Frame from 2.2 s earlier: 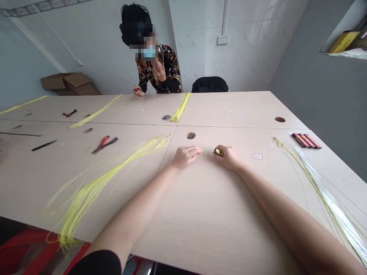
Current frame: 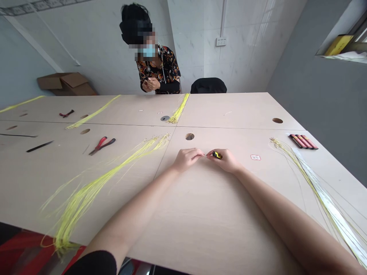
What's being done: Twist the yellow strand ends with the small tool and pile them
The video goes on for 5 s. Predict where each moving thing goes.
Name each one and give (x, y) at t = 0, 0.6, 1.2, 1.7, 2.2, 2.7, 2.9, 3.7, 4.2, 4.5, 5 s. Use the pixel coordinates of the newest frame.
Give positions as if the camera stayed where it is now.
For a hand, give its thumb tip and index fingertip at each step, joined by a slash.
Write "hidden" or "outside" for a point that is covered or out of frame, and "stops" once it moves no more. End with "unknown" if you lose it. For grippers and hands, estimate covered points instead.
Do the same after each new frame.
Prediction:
left hand: (201, 155)/(203, 158) (203, 156)/(204, 158) (210, 158)/(206, 151) (210, 155)/(208, 156) (208, 154)/(208, 155) (207, 154)/(206, 156) (205, 154)/(204, 156) (204, 158)/(203, 161) (205, 157)/(204, 161) stops

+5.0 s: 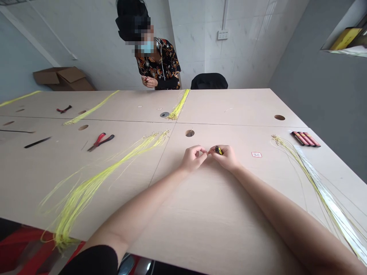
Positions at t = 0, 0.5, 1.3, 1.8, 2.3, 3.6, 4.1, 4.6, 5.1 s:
yellow and black lighter: (219, 150) (220, 149) (229, 157) (228, 158) (227, 158) (230, 158) stops
left hand: (207, 153)/(206, 156) (207, 150)/(205, 153) (211, 158)/(210, 164) (213, 161)/(209, 169) (215, 164)/(210, 171) (209, 157)/(200, 166) (211, 157)/(202, 169) (211, 159)/(206, 165) (213, 159)/(207, 164)
right hand: (213, 153)/(210, 156) (211, 149)/(209, 152) (211, 155)/(215, 161) (211, 156)/(216, 164) (212, 157)/(215, 165) (212, 155)/(214, 160) (212, 157)/(217, 169) (212, 157)/(221, 169) (211, 158)/(221, 164)

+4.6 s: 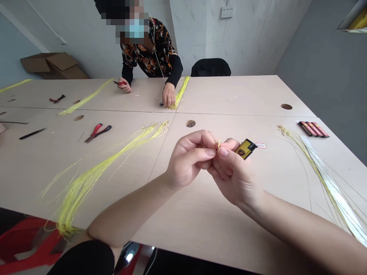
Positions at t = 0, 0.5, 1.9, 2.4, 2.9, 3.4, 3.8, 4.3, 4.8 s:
left hand: (218, 149)/(211, 156) (219, 149)/(212, 155) (217, 154)/(213, 159) (215, 153)/(214, 160) (216, 155)/(216, 162) stops

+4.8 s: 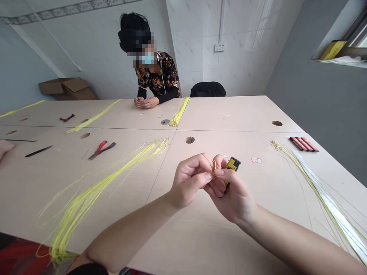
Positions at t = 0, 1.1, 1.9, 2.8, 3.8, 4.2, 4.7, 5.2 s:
short knotted yellow strand: (214, 167) (214, 167) (214, 168) (215, 168) (206, 158) (208, 160) (207, 161) (210, 164)
left hand: (211, 174)/(211, 179) (211, 173)/(211, 178) (212, 173)/(211, 179) (212, 174)/(211, 181) (202, 163)/(202, 170) (202, 166)/(205, 174) (200, 166)/(201, 175) (205, 166)/(210, 147)
right hand: (214, 170)/(222, 176) (214, 169)/(222, 176) (215, 169)/(222, 177) (215, 170)/(222, 177) (211, 164)/(211, 161) (211, 161)/(208, 164) (209, 165)/(208, 170) (213, 166)/(216, 171)

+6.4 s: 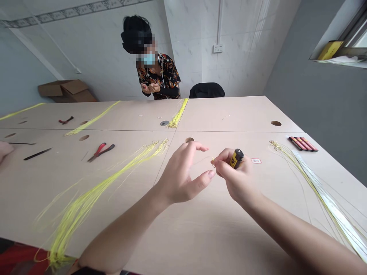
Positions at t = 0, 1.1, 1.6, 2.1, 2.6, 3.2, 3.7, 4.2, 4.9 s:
short knotted yellow strand: (213, 163) (215, 160) (212, 160) (210, 161) (210, 159) (208, 158) (208, 156) (209, 157) (203, 152)
left hand: (210, 171)/(209, 152) (211, 171)/(205, 174) (212, 168)/(210, 166) (206, 163)/(208, 169) (205, 163)/(203, 174) (202, 161)/(200, 173) (203, 161)/(200, 173) (203, 161)/(200, 174) (200, 157)/(196, 168)
right hand: (216, 164)/(218, 168) (217, 161)/(218, 164) (214, 161)/(215, 167) (213, 161)/(215, 166) (213, 159)/(212, 164) (212, 158)/(212, 163) (210, 158)/(209, 160) stops

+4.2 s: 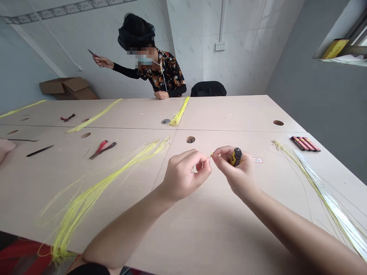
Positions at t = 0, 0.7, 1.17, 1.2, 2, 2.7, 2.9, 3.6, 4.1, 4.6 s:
yellow and black lighter: (236, 157) (233, 154) (221, 159) (221, 159) (213, 169) stops
short knotted yellow strand: (211, 156) (206, 151) (208, 149) (209, 150) (207, 156) (209, 158) stops
left hand: (205, 159)/(202, 172) (203, 155)/(199, 167) (207, 153)/(203, 163) (208, 153)/(203, 164) (207, 158)/(204, 165) (209, 161)/(207, 168) stops
right hand: (213, 156)/(213, 160) (213, 154)/(213, 158) (209, 152)/(219, 167) (209, 154)/(219, 167) (208, 163)/(213, 176) (209, 162)/(215, 179) (209, 162)/(215, 178) stops

